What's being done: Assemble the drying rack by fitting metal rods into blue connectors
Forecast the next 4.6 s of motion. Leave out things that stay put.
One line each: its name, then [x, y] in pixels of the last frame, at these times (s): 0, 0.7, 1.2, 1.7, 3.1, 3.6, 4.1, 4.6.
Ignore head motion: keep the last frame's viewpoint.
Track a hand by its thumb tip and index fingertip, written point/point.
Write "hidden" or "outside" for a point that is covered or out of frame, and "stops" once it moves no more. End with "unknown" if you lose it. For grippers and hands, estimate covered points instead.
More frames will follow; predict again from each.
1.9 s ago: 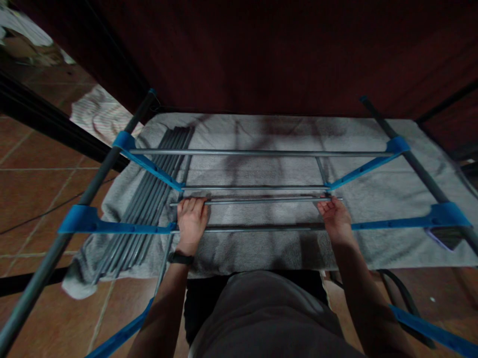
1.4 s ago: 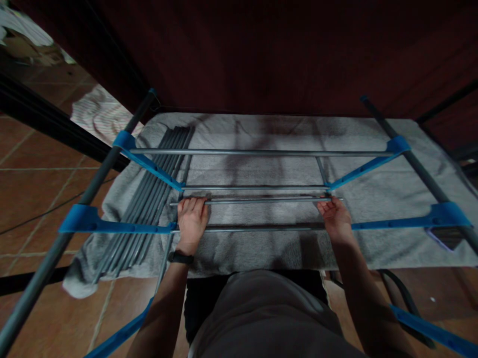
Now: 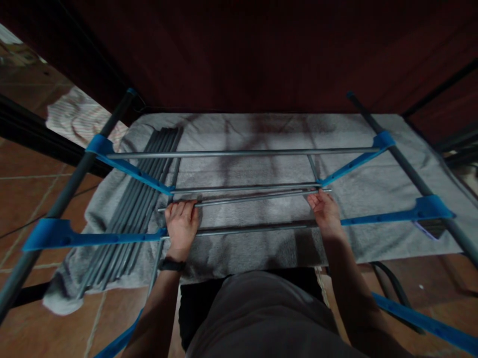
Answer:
thin silver metal rod: [249, 198] [247, 196] [248, 193] [249, 193] [249, 193] [249, 193] [248, 189] [243, 186]
left hand: [196, 210]/[197, 203] [196, 209]/[196, 203] [196, 209]/[196, 203] [196, 208]/[196, 203] [196, 208]/[196, 202] [197, 208]/[198, 201] [195, 199]/[195, 193] [193, 192]/[194, 188]
right hand: [318, 190]/[323, 196] [316, 185]/[320, 188] [318, 182]/[322, 184] stops

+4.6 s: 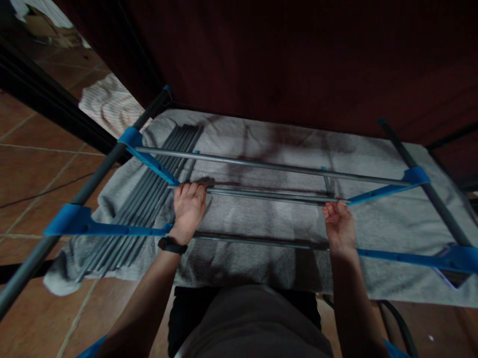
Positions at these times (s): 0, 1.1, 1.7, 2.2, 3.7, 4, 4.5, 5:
left hand: [206, 193]/[207, 189] [204, 190]/[209, 181] [204, 190]/[212, 180] [207, 193]/[213, 184] [204, 194]/[203, 175] [185, 191]/[171, 181] [149, 167]/[175, 173] [153, 166]/[176, 177]
right hand: [338, 203]/[340, 205] [344, 208]/[354, 200] [343, 209]/[352, 203] unknown

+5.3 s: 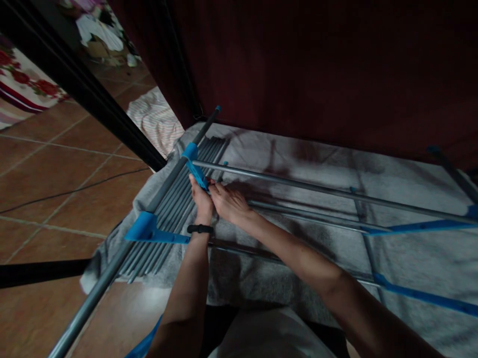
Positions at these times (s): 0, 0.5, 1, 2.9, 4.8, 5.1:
right hand: [215, 196]/[210, 193] [208, 197]/[209, 193] [210, 193]/[207, 189] [213, 196]/[208, 185] [377, 294]/[371, 280] [389, 303]/[391, 296]

